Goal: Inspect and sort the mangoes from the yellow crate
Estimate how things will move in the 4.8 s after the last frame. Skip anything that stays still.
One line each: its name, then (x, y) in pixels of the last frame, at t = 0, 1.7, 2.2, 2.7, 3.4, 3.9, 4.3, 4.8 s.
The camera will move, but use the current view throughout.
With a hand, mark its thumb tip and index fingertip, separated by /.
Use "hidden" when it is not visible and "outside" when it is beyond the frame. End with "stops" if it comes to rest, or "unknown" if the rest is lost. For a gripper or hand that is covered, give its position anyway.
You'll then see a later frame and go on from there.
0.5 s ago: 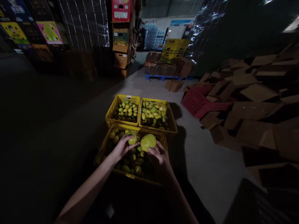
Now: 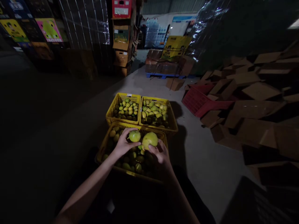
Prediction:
large yellow-green mango: (149, 141) (158, 155) (151, 155) (143, 155) hidden hidden hidden hidden
right hand: (149, 145)/(152, 139) (159, 144)/(156, 150) (145, 155)/(144, 151) (146, 143)/(143, 141) (136, 169)/(134, 166) (131, 156)/(133, 152) (130, 154)/(131, 152) (161, 140)/(159, 139)

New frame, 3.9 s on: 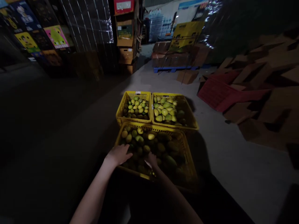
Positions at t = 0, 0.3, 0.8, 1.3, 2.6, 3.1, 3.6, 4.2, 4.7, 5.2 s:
yellow-green mango: hidden hidden (184, 150) (205, 159) (194, 156) (193, 157) (166, 153) (168, 146) (176, 146) (180, 144)
oblong green mango: hidden hidden hidden hidden hidden hidden (149, 140) (151, 144) (157, 143) (159, 140)
left hand: (131, 154)/(129, 148) (133, 155)/(131, 149) (140, 159)/(137, 155) (141, 159)/(142, 158) (139, 147)/(139, 143) unknown
right hand: (145, 159)/(147, 154) (145, 156)/(146, 154) (186, 143)/(182, 141) (204, 149)/(198, 147) (194, 147)/(189, 145) (196, 146)/(192, 146) (162, 150)/(165, 146) (165, 148)/(164, 140) (173, 145)/(171, 144) (180, 147)/(183, 136)

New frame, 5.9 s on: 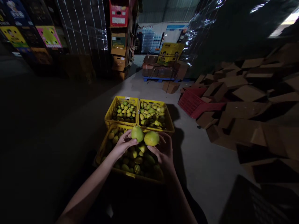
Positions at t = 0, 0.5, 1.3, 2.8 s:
yellow-green mango: (151, 139) (151, 138) hidden (132, 135)
oblong green mango: (137, 134) (131, 135) (129, 147) (149, 140)
left hand: (137, 140)/(136, 131) (128, 131)/(135, 132) unknown
right hand: (149, 147)/(160, 135) (158, 143)/(155, 136) (127, 154)/(130, 140) (156, 141)/(151, 136)

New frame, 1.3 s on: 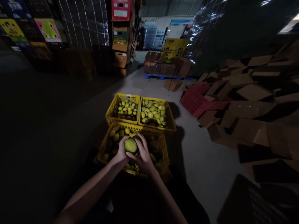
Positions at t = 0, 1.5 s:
oblong green mango: (131, 146) (152, 138)
right hand: (129, 152)/(132, 138) (158, 139)/(153, 135)

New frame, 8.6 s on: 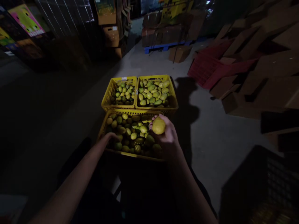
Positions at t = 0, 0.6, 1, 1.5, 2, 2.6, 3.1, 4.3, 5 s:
small yellow mango: (159, 126) (148, 129) (137, 134) (128, 139) (137, 133) (135, 133) (134, 133) (113, 125) (118, 122)
large green mango: hidden (107, 120) (112, 129) (119, 127) (122, 132) (118, 131) (118, 132) (135, 128) (136, 127)
left hand: (122, 134)/(121, 132) (102, 109)/(111, 110) (111, 117)/(116, 119) (113, 120)/(117, 118) (120, 122)/(128, 126) (117, 120)/(123, 122) (118, 121)/(123, 123) (113, 117)/(116, 117) (113, 119)/(119, 115)
right hand: (158, 114)/(158, 116) (148, 118)/(145, 120) (134, 122)/(133, 128) (128, 128)/(125, 132) (137, 120)/(135, 125) (134, 122)/(132, 126) (132, 121)/(130, 128) (139, 117)/(132, 118) (139, 117)/(133, 119)

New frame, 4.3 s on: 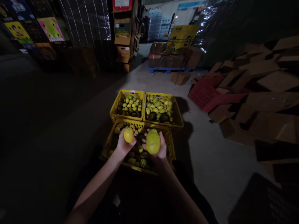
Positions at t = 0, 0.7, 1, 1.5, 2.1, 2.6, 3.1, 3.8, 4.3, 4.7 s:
small yellow mango: (128, 135) (132, 133) (133, 132) (133, 130) (135, 132) (135, 132) stops
large green mango: (153, 142) (151, 140) (150, 137) (151, 133) (153, 134) (156, 136) (155, 136) (150, 137) stops
left hand: (129, 128)/(132, 128) (128, 129)/(134, 127) (130, 129)/(137, 128) (138, 134)/(133, 125) (140, 136)/(134, 126) (140, 136)/(134, 126) (140, 138)/(136, 127) stops
right hand: (157, 132)/(149, 131) (155, 131)/(148, 132) (155, 131)/(151, 132) (151, 133)/(157, 125) (147, 135)/(156, 126) (150, 135)/(156, 127) (149, 136)/(154, 128) (147, 137)/(155, 128) (147, 137)/(154, 130) (149, 135)/(153, 129)

